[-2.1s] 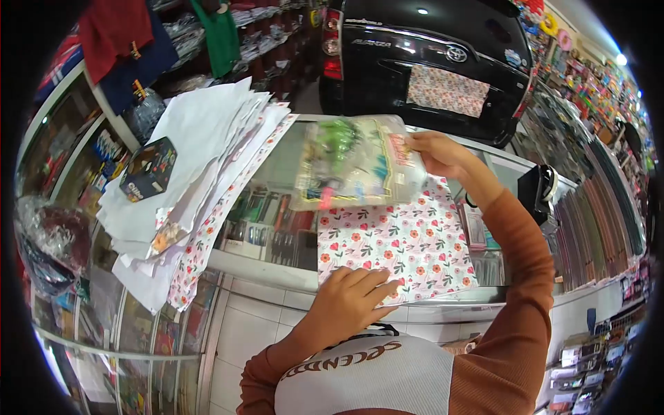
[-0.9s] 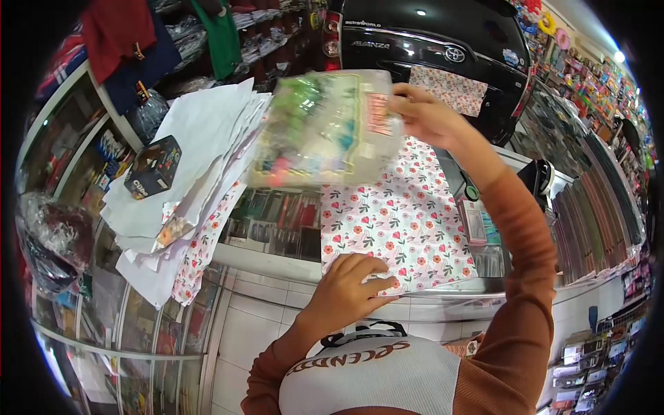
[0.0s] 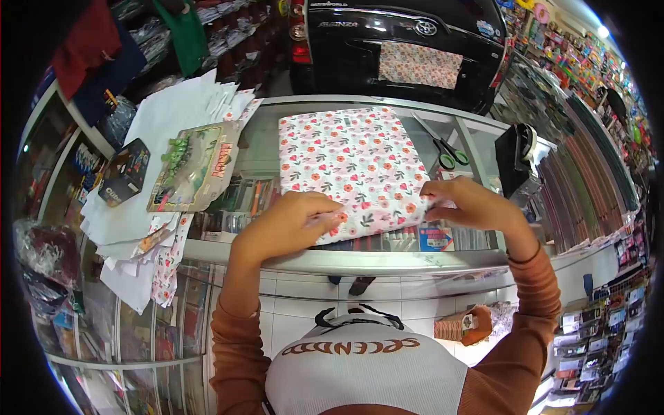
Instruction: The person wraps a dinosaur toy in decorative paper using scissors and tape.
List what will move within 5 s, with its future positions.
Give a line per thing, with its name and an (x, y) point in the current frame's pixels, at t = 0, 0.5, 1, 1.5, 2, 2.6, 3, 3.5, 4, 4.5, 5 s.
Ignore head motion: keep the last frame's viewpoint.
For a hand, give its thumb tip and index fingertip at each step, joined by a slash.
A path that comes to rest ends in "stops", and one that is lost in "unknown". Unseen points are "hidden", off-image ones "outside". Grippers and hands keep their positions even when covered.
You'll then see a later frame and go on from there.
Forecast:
folded floral wrapping paper: (351, 171) (356, 167) (356, 166) (360, 159) (357, 162) (357, 167) (356, 165) (358, 165) (356, 166) (355, 169) (350, 171)
left hand: (341, 222)/(343, 213) (346, 246)/(346, 224) (376, 279)/(371, 228) (346, 237)/(355, 216) (297, 239)/(305, 217) (302, 239)/(309, 220) (333, 248)/(330, 215) (387, 283)/(362, 221) (376, 292)/(339, 221) (293, 247)/(271, 211) (281, 266)/(264, 240)
right hand: (430, 220)/(420, 197) (399, 251)/(395, 215) (396, 250)/(396, 217) (425, 228)/(421, 213) (426, 222)/(424, 211) (417, 208)/(424, 190) (416, 207)/(422, 190) (371, 280)/(379, 219) (405, 268)/(423, 208) (428, 232)/(429, 212) (439, 230)/(443, 215)

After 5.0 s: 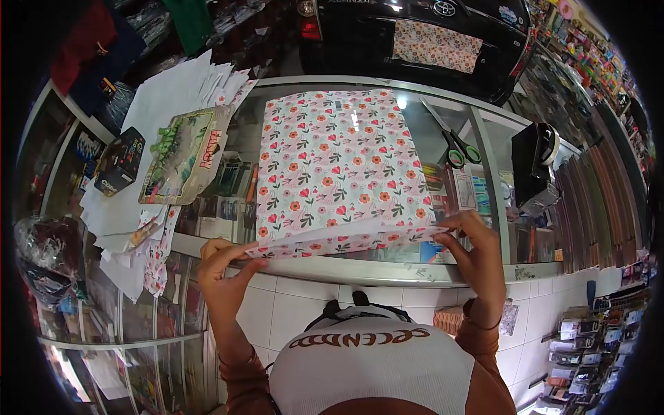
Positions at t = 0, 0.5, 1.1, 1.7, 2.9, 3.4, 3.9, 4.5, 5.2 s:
folded floral wrapping paper: (340, 168) (337, 171) (333, 164) (339, 165) (320, 160) (290, 161) (287, 162) (300, 164) (334, 160)
left hand: (265, 264)/(247, 238) (262, 254)/(236, 223) (325, 283)/(333, 243) (346, 297)/(331, 241) (288, 277)/(259, 230) (268, 276)/(259, 244) (263, 276)/(258, 244) (260, 276)/(262, 251) (294, 269)/(270, 235)
right hand: (437, 240)/(443, 224) (430, 243)/(440, 216) (351, 295)/(347, 241) (401, 281)/(423, 218) (293, 286)/(288, 234) (269, 268)/(264, 231) (274, 267)/(268, 231) (286, 289)/(286, 233) (419, 248)/(428, 199)

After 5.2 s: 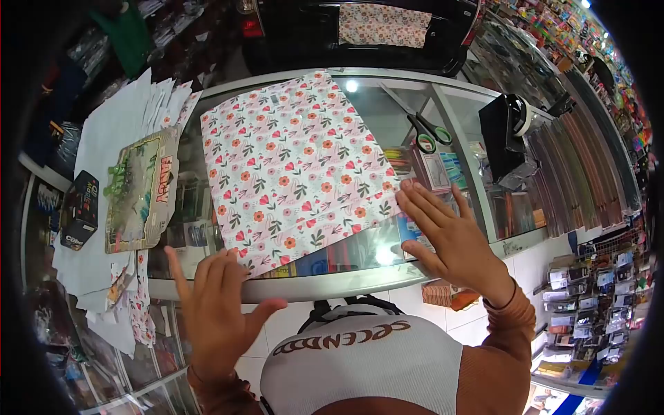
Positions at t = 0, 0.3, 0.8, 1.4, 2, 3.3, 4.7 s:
folded floral wrapping paper: (295, 170) (308, 161) (329, 145) (335, 120) (324, 134) stops
left hand: (278, 296)/(244, 266) (287, 262)/(273, 227) (331, 252)/(328, 233) (352, 218)/(356, 201) (366, 248)/(373, 206) (392, 274)/(386, 213) (383, 264)/(395, 191)
right hand: (402, 246)/(404, 193) (400, 206)/(392, 186) (415, 211)/(401, 186) (448, 125)/(395, 132) (423, 190)/(426, 180) (423, 207)/(403, 191) (430, 218)/(410, 194)

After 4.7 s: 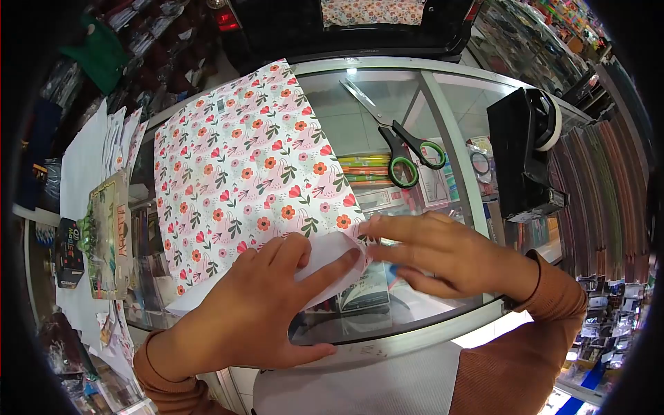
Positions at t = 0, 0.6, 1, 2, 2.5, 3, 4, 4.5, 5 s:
folded floral wrapping paper: (251, 181) (253, 180) (254, 180) (246, 185) (242, 197) (245, 198) (212, 235) (204, 214) (222, 193)
left hand: (328, 348)/(349, 256) (314, 362)/(321, 273) (319, 348)/(350, 264) (317, 348)/(349, 266) (315, 349)/(347, 269) (316, 349)/(349, 265) (194, 353)/(165, 329) (219, 335)/(188, 304) (294, 339)/(261, 281)
right hand: (402, 282)/(372, 256) (398, 293)/(364, 267) (405, 282)/(377, 255) (391, 265)/(369, 247) (352, 242)/(340, 233) (395, 285)/(375, 275) (328, 309)/(328, 296) (292, 272)/(276, 259) (284, 255)/(265, 241)

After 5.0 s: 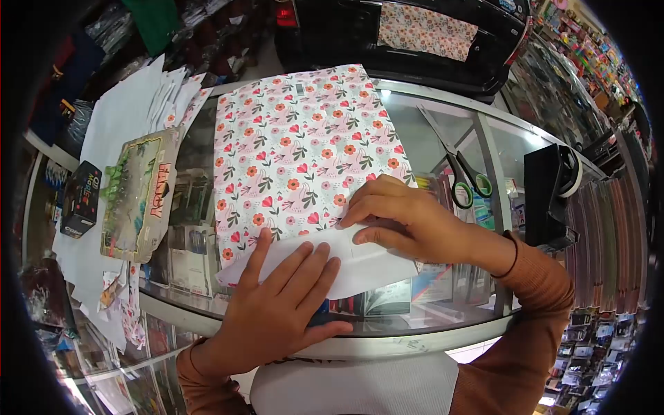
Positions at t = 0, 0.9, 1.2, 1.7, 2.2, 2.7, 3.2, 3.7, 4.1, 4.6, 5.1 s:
folded floral wrapping paper: (309, 174) (319, 172) (317, 163) (312, 160) (311, 160) (308, 160) (308, 160) (312, 164) (315, 162) (317, 175) (319, 162)
left hand: (349, 327)/(327, 266) (344, 321)/(344, 255) (324, 255)/(346, 230) (325, 259)/(353, 258) (330, 253)/(351, 252) (326, 261)/(348, 235) (326, 257)/(345, 222) (317, 265)/(330, 240) (330, 281)/(338, 248) (327, 300)/(347, 266) (332, 257)/(343, 238)
right hand: (359, 244)/(347, 227) (374, 250)/(360, 236) (374, 252)/(368, 241) (386, 254)/(365, 241) (399, 278)/(385, 254) (384, 298)/(352, 264) (391, 278)/(390, 255) (384, 258)/(381, 240) (392, 261)/(387, 240) (397, 284)/(384, 261) (388, 254)/(372, 234)

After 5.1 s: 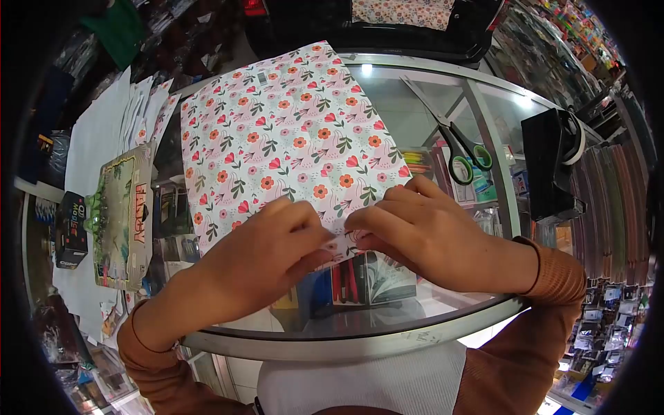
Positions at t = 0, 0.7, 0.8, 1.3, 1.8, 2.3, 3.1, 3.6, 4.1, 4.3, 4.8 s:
folded floral wrapping paper: (290, 156) (291, 156) (291, 155) (293, 163) (296, 162) (299, 164) (297, 183) (277, 199) (285, 200) (282, 201) (284, 188)
left hand: (319, 259)/(328, 236) (311, 256)/(330, 234) (312, 259)/(332, 236) (321, 293)/(338, 253) (315, 287)/(340, 253) (369, 289)/(384, 235) (272, 317)/(248, 292) (225, 301)/(208, 276) (246, 319)/(243, 306) (252, 321)/(258, 301) (238, 304)/(242, 283)
right hand: (380, 249)/(359, 229) (388, 271)/(366, 237) (384, 283)/(367, 238) (423, 265)/(406, 226) (448, 230)/(425, 218) (422, 273)/(414, 210) (422, 272)/(418, 210) (412, 236)/(398, 218) (409, 283)/(403, 268) (395, 293)/(387, 269) (334, 287)/(337, 269)

